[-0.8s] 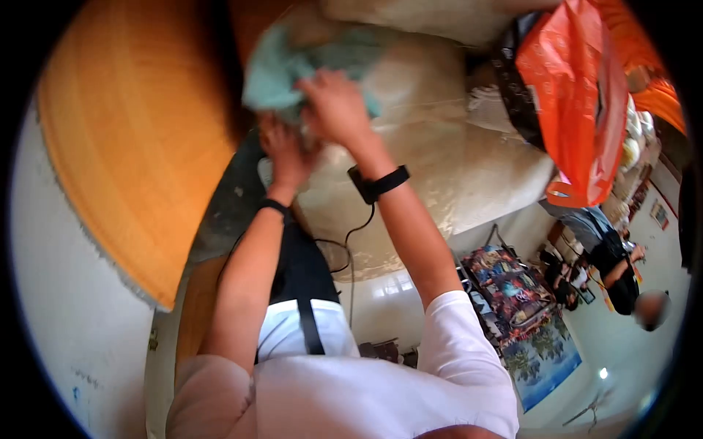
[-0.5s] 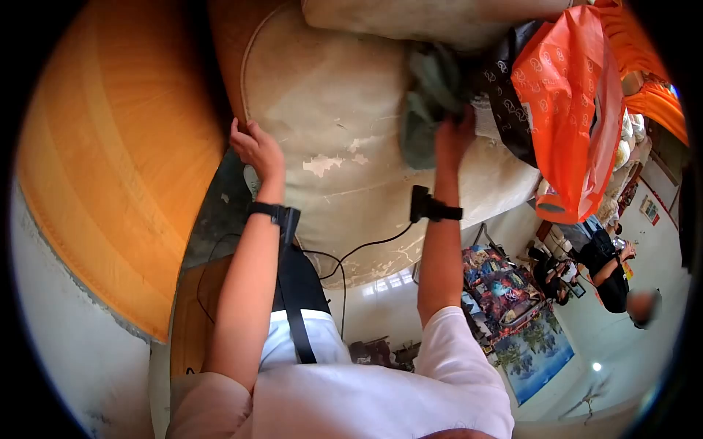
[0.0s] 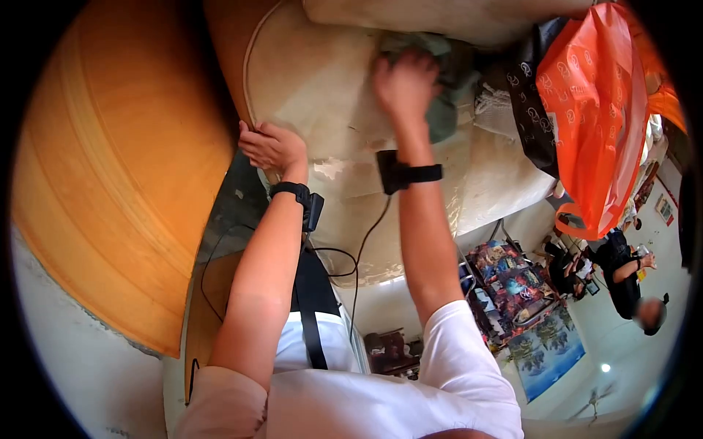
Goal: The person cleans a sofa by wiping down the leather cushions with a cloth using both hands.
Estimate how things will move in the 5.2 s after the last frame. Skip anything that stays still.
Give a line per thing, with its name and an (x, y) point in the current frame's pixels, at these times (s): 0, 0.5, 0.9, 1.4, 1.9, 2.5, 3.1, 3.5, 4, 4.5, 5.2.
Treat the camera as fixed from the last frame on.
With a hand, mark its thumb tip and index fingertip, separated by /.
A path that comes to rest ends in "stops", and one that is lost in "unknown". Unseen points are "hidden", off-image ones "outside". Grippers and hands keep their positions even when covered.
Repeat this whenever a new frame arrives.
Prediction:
green cleaning cloth: (431, 79) (437, 92) (358, 86) (450, 89) (438, 75) (414, 71) (451, 59) (350, 97) (392, 144) (380, 135) (377, 132)
left hand: (259, 123)/(245, 122) (259, 124)/(245, 125) (260, 123)/(247, 123) (260, 124)/(245, 125) (259, 124)/(245, 125) (261, 124)/(247, 125) (262, 125)/(245, 125) (263, 124)/(248, 125) (363, 186)/(374, 148) (360, 166)/(362, 146) (350, 143)/(366, 128)
right hand: (393, 61)/(411, 58) (446, 86)/(475, 82) (329, 83)/(327, 66) (465, 87)/(477, 79) (401, 82)/(413, 65) (397, 86)/(393, 65) (451, 68)/(459, 61) (328, 125)/(322, 92) (349, 183)/(357, 168) (350, 148)/(346, 143) (354, 154)/(358, 148)

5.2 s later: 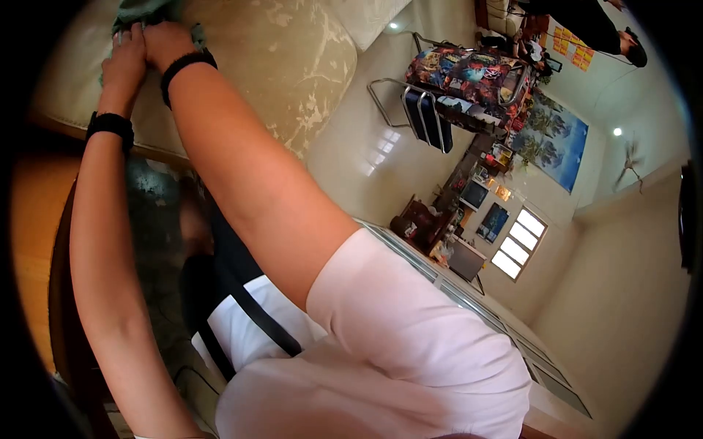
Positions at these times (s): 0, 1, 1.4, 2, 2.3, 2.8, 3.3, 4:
green cleaning cloth: (148, 15) (229, 174) (217, 152) (214, 145) (208, 152) (223, 145) (195, 147) (217, 143)
left hand: (135, 47)/(137, 24) (212, 200)/(211, 180) (155, 157)/(152, 143) (184, 186)/(190, 187) (130, 160)/(128, 157) (184, 174)/(200, 164) (243, 148)/(219, 129) (213, 156)/(192, 124)
right hand: (142, 48)/(147, 43) (240, 207)/(232, 191) (233, 179)/(243, 152) (227, 170)/(238, 131) (226, 171)/(238, 130) (227, 170)/(241, 131) (234, 150)/(239, 129) (225, 168)/(236, 133)

